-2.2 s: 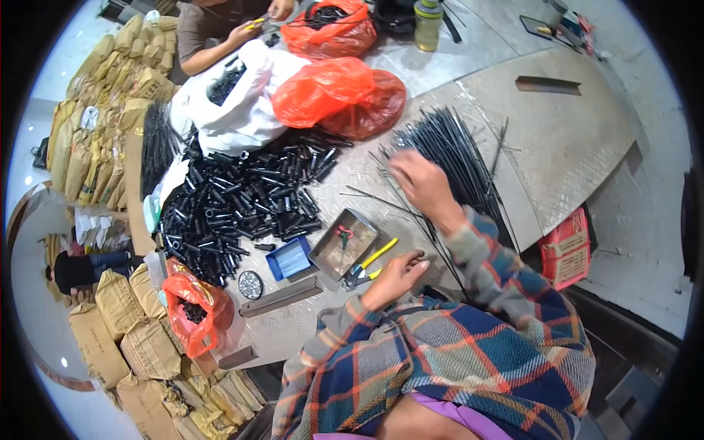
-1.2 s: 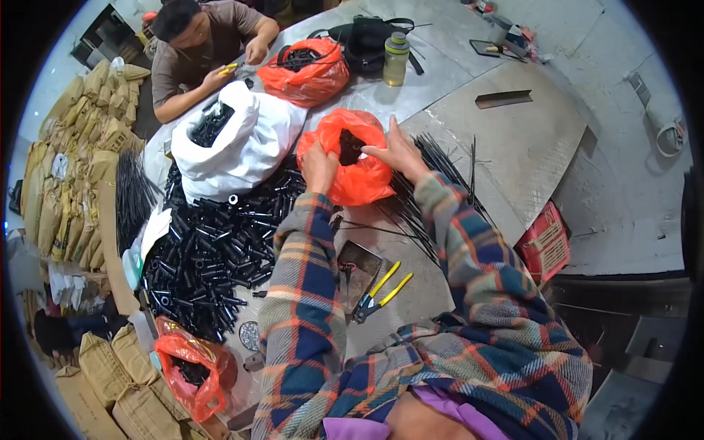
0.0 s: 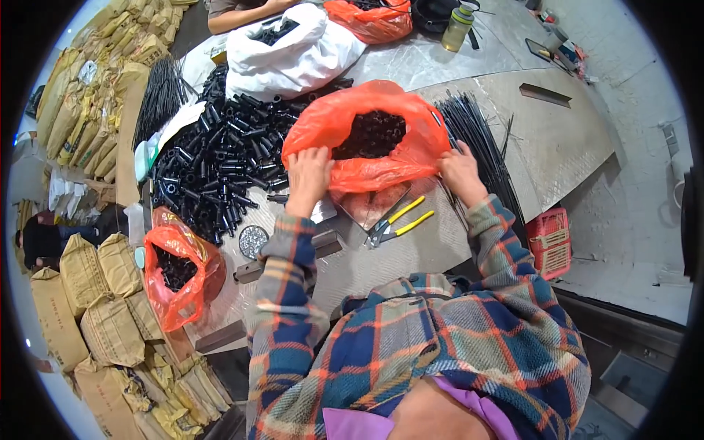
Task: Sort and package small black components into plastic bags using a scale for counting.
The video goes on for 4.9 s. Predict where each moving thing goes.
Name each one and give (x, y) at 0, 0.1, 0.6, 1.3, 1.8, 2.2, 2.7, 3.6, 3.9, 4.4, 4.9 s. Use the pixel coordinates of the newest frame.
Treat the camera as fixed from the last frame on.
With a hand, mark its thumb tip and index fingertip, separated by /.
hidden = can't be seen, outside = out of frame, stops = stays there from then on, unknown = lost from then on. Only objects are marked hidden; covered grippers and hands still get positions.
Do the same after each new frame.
handful of small black components: hidden hidden hidden hidden (410, 230) (374, 218) (370, 208) (371, 208) (368, 210) (370, 217) (377, 217)
left hand: (333, 165)/(329, 152) (328, 167)/(323, 157) (385, 193)/(388, 186) (348, 197)/(367, 188) (404, 213)/(416, 215) (359, 203)/(375, 199) (354, 195)/(361, 193) (352, 198)/(367, 191) (346, 195)/(361, 189) (354, 198)/(370, 193) (359, 199)/(376, 192)
right hand: (442, 169)/(439, 171) (446, 168)/(443, 170) (376, 139)/(364, 127) (375, 176)/(367, 169) (373, 139)/(366, 128) (377, 134)/(372, 129) (366, 143)/(357, 127) (373, 139)/(366, 132) (362, 161)/(355, 150) (368, 140)/(361, 133) (376, 143)/(369, 135)

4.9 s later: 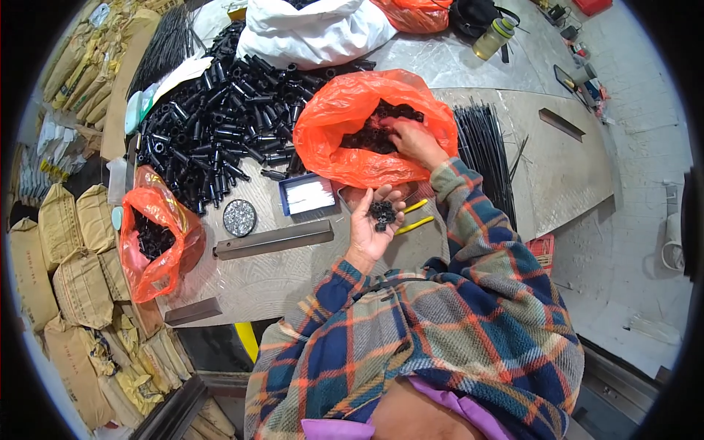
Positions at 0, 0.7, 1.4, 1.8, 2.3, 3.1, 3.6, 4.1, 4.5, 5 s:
right hand: (394, 134)/(389, 123) (380, 179)/(378, 168) (384, 133)/(377, 121) (387, 129)/(387, 117) (365, 138)/(353, 132) (382, 136)/(378, 122) (388, 140)/(385, 132) (386, 131)/(375, 121) (387, 133)/(382, 120) (387, 129)/(374, 121)

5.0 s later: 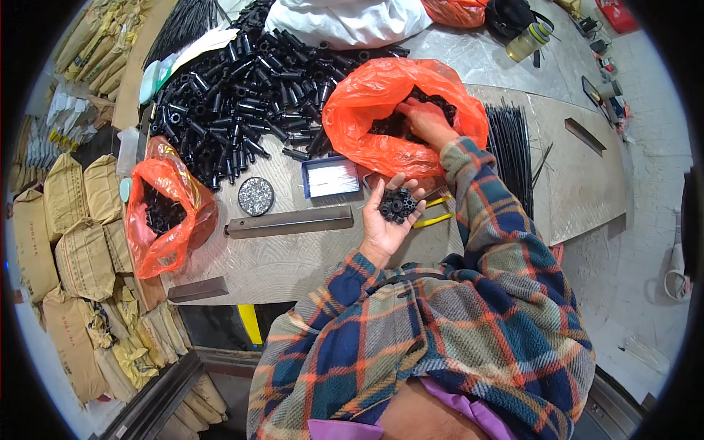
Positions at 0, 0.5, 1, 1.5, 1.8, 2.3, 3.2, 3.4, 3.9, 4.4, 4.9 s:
large orange plastic bag of black parts: (404, 118) (404, 118) (404, 118) (404, 118) (404, 118) (404, 118) (404, 118) (404, 118) (404, 118) (414, 104) (430, 110)
handful of small black components: (397, 205) (393, 203) (393, 201) (394, 200) (391, 200) (392, 200) (408, 201) (396, 203) (394, 203) (398, 188) (390, 194)
left hand: (379, 182)/(400, 176) (374, 181)/(395, 174) (370, 181)/(391, 173) (371, 181)/(389, 174) (369, 182)/(387, 175) (369, 183)/(389, 176) (378, 183)/(398, 178) (374, 184)/(396, 177) (375, 182)/(395, 179) (389, 165)/(402, 169) (418, 203)/(414, 189)
right hand: (412, 119)/(399, 109) (402, 137)/(396, 121) (410, 128)/(409, 112) (402, 132)/(402, 118) (397, 134)/(397, 110) (399, 131)/(398, 119) (400, 132)/(396, 107) (398, 130)/(398, 108) (413, 180)/(411, 154) (428, 123)/(431, 118) (426, 171)/(426, 163)

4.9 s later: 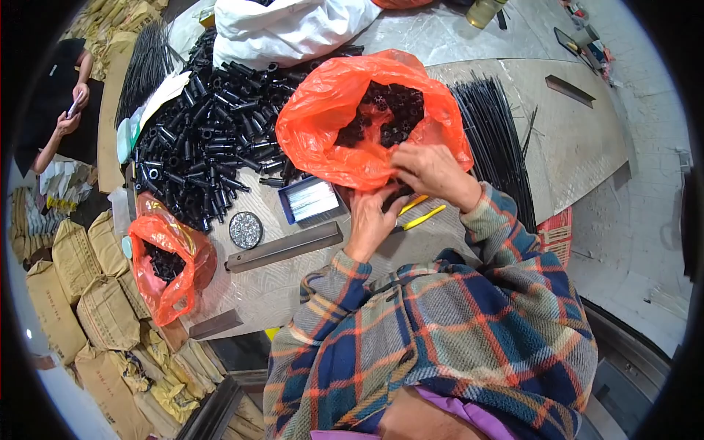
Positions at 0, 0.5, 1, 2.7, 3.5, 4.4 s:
large orange plastic bag of black parts: (374, 119) (361, 132) stops
handful of small black components: (351, 218) (334, 229) stops
left hand: (402, 204)/(396, 191) (401, 227)/(398, 216) (385, 193)/(400, 194) (374, 198)/(392, 196) (375, 197)/(394, 196) (368, 195)/(391, 187)
right hand: (399, 173)/(398, 165) (388, 142)/(373, 130) (389, 134)/(381, 128) (378, 136)/(375, 128) (387, 153)/(386, 138) (385, 149)/(378, 135)

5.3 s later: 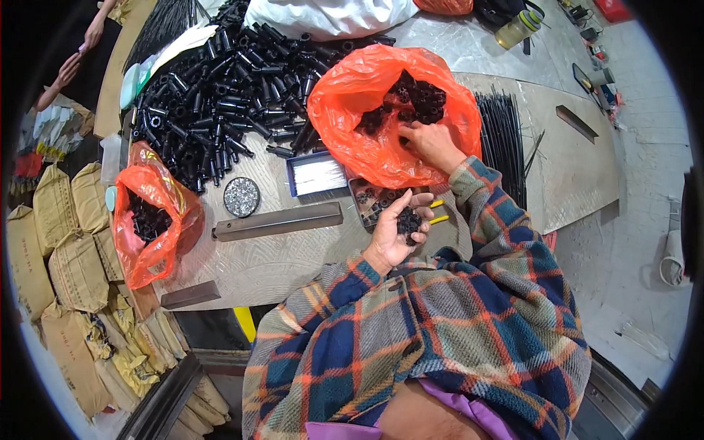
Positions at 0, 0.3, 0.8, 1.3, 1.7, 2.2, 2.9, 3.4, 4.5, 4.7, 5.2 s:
handful of small black components: (408, 222) (396, 214) (401, 216) (398, 213) (401, 216) (402, 215) (419, 248) (412, 250) (399, 223) stops
left hand: (404, 191)/(429, 195) (386, 184)/(409, 179) (389, 187)/(410, 185) (382, 183)/(404, 177) (385, 188)/(408, 184) (385, 185)/(404, 180) (423, 218)/(442, 231) (415, 218)/(436, 232) (387, 193)/(409, 188) stops
right hand: (412, 141)/(407, 131) (418, 181)/(412, 164) (408, 138)/(397, 126) (419, 193)/(408, 181) (403, 135)/(404, 126) (416, 176)/(409, 160) (422, 147)/(413, 130) (419, 148)/(415, 135) (412, 137)/(406, 126) (414, 139)/(410, 128) (420, 122)/(417, 110)

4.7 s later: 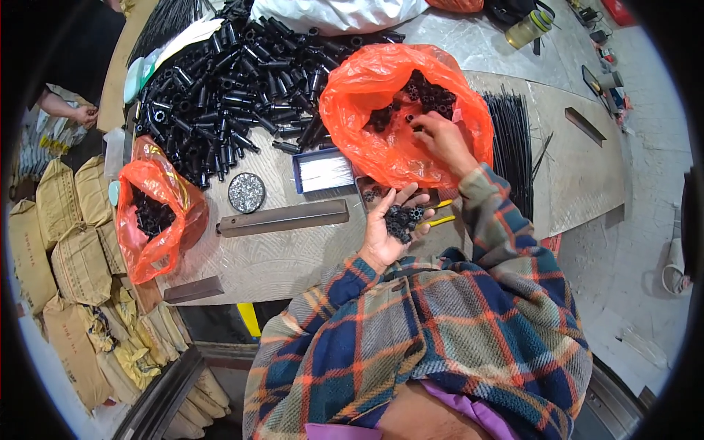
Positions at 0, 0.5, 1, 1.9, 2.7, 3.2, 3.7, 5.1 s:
handful of small black components: (404, 221) (409, 221) (408, 222) (404, 215) (397, 214) (393, 198) (418, 198) (418, 198)
left hand: (392, 191)/(415, 185) (393, 193)/(416, 189) (395, 194)/(419, 192) (387, 192)/(407, 187) (374, 190)/(400, 187) (374, 170)/(392, 168) (410, 189)/(407, 191) (336, 167)/(356, 161)
right hand: (419, 138)/(415, 126) (425, 120)/(423, 108) (410, 130)/(404, 115) (429, 133)/(425, 116) (432, 136)/(425, 127) (410, 208)/(403, 190) (436, 133)/(431, 123) (431, 128)/(427, 115)

